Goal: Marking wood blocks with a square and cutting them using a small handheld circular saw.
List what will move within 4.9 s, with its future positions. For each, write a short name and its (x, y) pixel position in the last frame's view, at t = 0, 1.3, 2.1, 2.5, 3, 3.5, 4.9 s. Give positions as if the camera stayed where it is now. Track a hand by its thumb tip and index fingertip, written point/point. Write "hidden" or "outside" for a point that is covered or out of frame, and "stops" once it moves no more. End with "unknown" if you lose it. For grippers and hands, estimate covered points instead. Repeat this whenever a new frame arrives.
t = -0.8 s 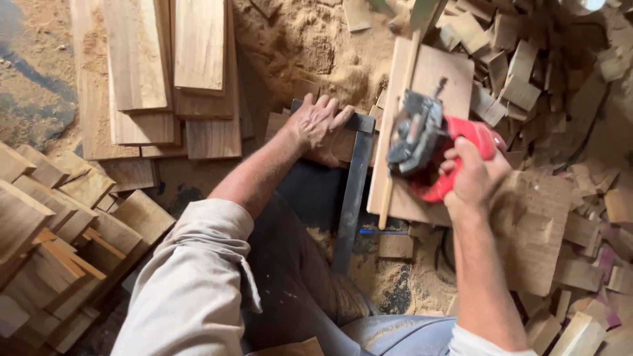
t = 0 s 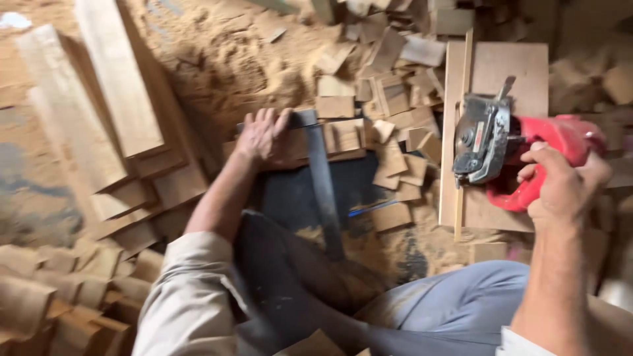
red circular saw with plywood base: (509, 140) (374, 141) (363, 89) (506, 126) (523, 123) (528, 126) (528, 126)
metal try square: (320, 168) (322, 161) (320, 154) (318, 160) (314, 158) (314, 160) (450, 118)
short wooden board: (292, 146) (287, 142) (285, 136) (293, 134) (288, 131) (288, 132) (301, 142)
left hand: (288, 162)/(285, 106) (297, 163)/(287, 100) (298, 158)/(286, 96) (282, 144)/(284, 99) (293, 155)/(279, 96) (297, 155)/(281, 94) (301, 144)/(302, 133)
right hand: (537, 145)/(546, 129) (388, 144)/(388, 142) (376, 80)/(376, 81) (530, 119)/(539, 104) (559, 114)/(558, 107) (479, 124)/(509, 117) (412, 176)/(414, 179)

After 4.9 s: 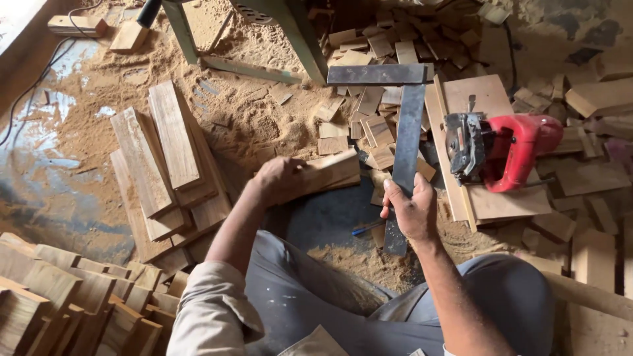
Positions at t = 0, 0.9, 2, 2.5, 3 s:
red circular saw with plywood base: (492, 148) (492, 148) (495, 145) (479, 146) (380, 173)
metal try square: (408, 133) (333, 189) stops
left hand: (308, 177)/(309, 170) (317, 164)/(300, 144) (315, 196)/(302, 144) (316, 186)/(300, 143) (298, 159)/(299, 145)
right hand: (387, 181)/(391, 184) (329, 216)/(337, 219) (512, 143)/(529, 135) (490, 137)/(501, 126) (394, 174)/(394, 175)

